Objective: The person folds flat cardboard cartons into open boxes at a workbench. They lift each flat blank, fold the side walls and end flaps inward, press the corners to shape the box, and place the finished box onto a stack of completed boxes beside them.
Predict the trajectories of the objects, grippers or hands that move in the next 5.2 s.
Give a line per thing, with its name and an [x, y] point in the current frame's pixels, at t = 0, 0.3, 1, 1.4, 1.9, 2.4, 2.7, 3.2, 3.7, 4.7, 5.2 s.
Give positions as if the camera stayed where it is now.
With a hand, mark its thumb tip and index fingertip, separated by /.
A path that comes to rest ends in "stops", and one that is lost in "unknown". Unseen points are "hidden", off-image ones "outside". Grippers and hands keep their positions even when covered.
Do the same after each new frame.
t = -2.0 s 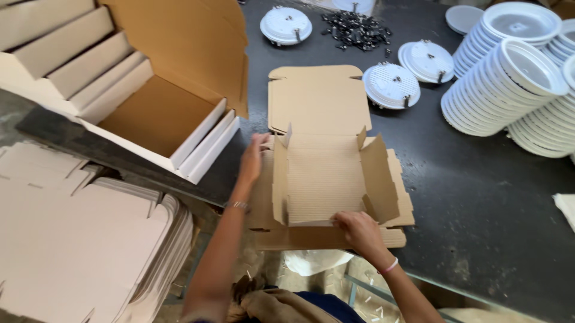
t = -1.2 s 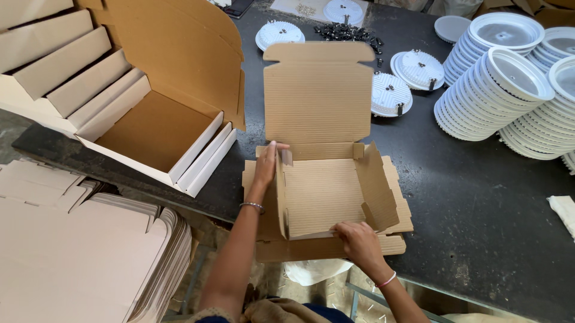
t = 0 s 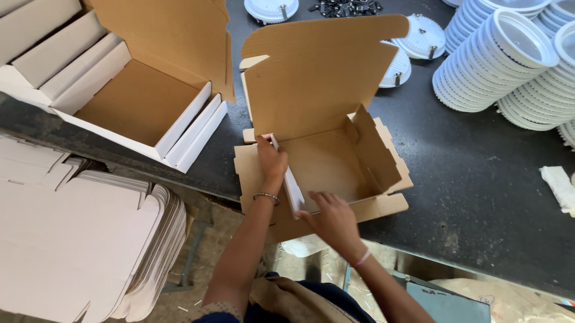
brown and white cardboard carton: [319, 144] [324, 140] [346, 150] [336, 152] [345, 149] [342, 147] [339, 143] [337, 137] [335, 139] [219, 108] [120, 67]
brown and white cardboard carton: [252, 175] [252, 175] [252, 175] [252, 175] [252, 175] [252, 175] [252, 175] [252, 175] [252, 175] [319, 169] [309, 139]
left hand: [280, 145]/[269, 134] [289, 161]/[271, 159] [340, 195]/[330, 186] [284, 158]/[292, 142] [280, 174]/[282, 170] [326, 206]/[317, 195] [320, 204]/[316, 204] [308, 188]/[304, 163] [329, 192]/[315, 190] [221, 195]/[221, 177] [162, 103]/[160, 85]
right hand: [299, 213]/[311, 195] [323, 206]/[320, 191] [346, 199]/[355, 198] [345, 211]/[340, 206] [375, 193]/[366, 184] [372, 185]/[362, 178] [369, 187]/[355, 183] [353, 168]/[339, 155] [333, 192]/[340, 179] [299, 236]/[295, 221] [341, 176]/[338, 173]

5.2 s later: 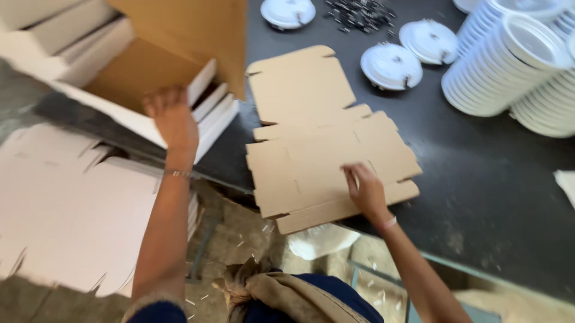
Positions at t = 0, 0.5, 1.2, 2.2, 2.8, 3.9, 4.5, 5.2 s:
brown and white cardboard carton: [319, 139] [326, 131] [326, 138] [322, 133] [327, 141] [319, 139] [319, 143] [328, 130]
left hand: [183, 98]/[182, 82] [263, 206]/[245, 194] [247, 188]/[238, 178] [327, 212]/[312, 184] [287, 135]/[276, 135] [308, 141]/[303, 138] [256, 124]/[266, 123] [294, 233]/[305, 210]
right hand: [347, 175]/[345, 171] [351, 219]/[347, 209] [399, 177]/[409, 169] [320, 201]/[338, 178] [369, 130]/[359, 135] [330, 142]/[337, 134] [393, 121]/[370, 127] [353, 239]/[355, 226]

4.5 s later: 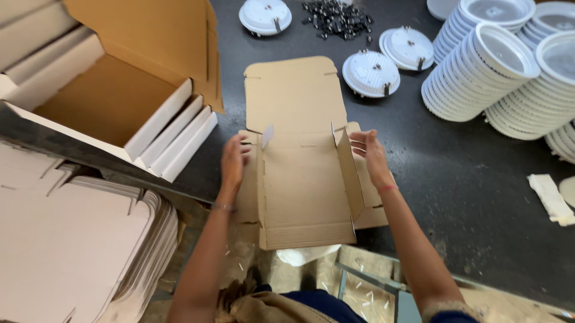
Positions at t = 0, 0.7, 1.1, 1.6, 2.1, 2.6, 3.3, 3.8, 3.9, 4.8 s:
brown and white cardboard carton: [301, 157] [303, 160] [304, 156] [303, 150] [308, 154] [312, 153] [311, 150] [332, 158] [330, 159] [319, 149]
left hand: [235, 135]/[246, 133] [279, 247]/[289, 223] [278, 223]/[276, 198] [251, 112]/[263, 115] [256, 123]/[263, 126] [282, 143]/[271, 135] [272, 154]/[258, 142] [330, 206]/[323, 193] [329, 205]/[321, 196] [288, 204]/[295, 201]
right hand: [374, 128]/[352, 134] [339, 252]/[340, 238] [328, 230]/[316, 217] [328, 216]/[320, 212] [329, 219]/[321, 212] [311, 219]/[290, 211] [279, 219]/[291, 196] [349, 217]/[346, 205] [340, 212]/[345, 206] [377, 170]/[369, 162]

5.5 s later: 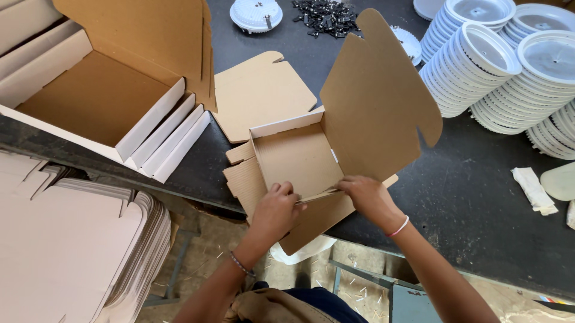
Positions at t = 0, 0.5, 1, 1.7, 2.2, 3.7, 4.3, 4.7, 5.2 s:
brown and white cardboard carton: [322, 144] [322, 143] [321, 144] [318, 139] [142, 215] [82, 58] stops
brown and white cardboard carton: [268, 106] [268, 106] [268, 106] [268, 106] [268, 106] [295, 150] stops
left hand: [305, 208]/[298, 202] [297, 190]/[290, 180] [309, 195]/[301, 187] [303, 195]/[299, 192] [275, 235]/[270, 227] [215, 161]/[191, 141] [246, 217]/[230, 204] [227, 193]/[218, 179] [220, 201]/[208, 191]
right hand: [350, 192]/[338, 188] [339, 175]/[325, 169] [318, 199]/[323, 180] [309, 196]/[319, 183] [310, 247]/[311, 242] [361, 179]/[364, 175] [327, 237]/[343, 244] [241, 226]/[245, 200] [337, 181]/[343, 168]

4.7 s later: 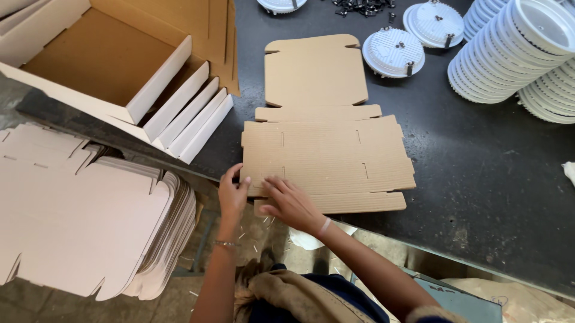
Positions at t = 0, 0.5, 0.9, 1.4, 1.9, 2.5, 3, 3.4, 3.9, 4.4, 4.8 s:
left hand: [249, 175]/[241, 162] [242, 182]/[231, 173] [251, 182]/[231, 172] [246, 184]/[251, 182] [326, 190]/[304, 166] [288, 124]/[277, 123] [290, 129]/[280, 112] [304, 138]/[294, 124] [291, 104]/[289, 109] [229, 160]/[240, 165] [301, 235]/[298, 218]
right hand: [262, 208]/[266, 182] [359, 168]/[367, 154] [396, 166]/[407, 159] [417, 168]/[407, 160] [327, 183]/[346, 161] [369, 123]/[360, 126] [346, 125]/[358, 114] [329, 137]/[342, 122] [343, 93]/[336, 117] [418, 154]/[388, 159] [348, 228]/[348, 222]

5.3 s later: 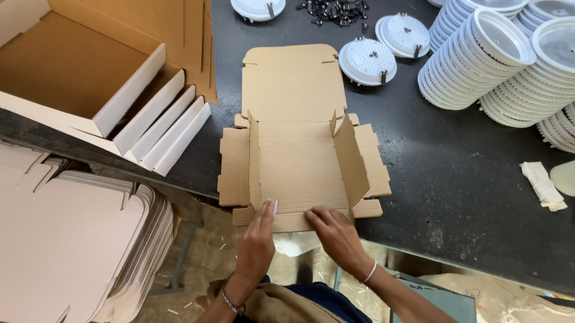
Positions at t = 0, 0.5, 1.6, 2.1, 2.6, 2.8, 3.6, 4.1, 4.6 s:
brown and white cardboard carton: [297, 146] [297, 142] [302, 145] [305, 144] [303, 141] [301, 139] [306, 139] [311, 149] [303, 143]
left hand: [267, 222]/[272, 199] [237, 119]/[243, 114] [255, 120]/[242, 106] [279, 144]/[253, 132] [269, 146]/[253, 133] [269, 147]/[254, 135] [275, 165]/[258, 164] [307, 195]/[299, 188] [264, 161]/[268, 154]
right hand: [317, 227]/[308, 210] [319, 210]/[314, 206] [316, 212]/[296, 198] [306, 213]/[302, 212] [285, 217]/[300, 201] [299, 192]/[308, 178] [302, 197]/[300, 185] [319, 202]/[324, 196] [304, 209]/[304, 207]

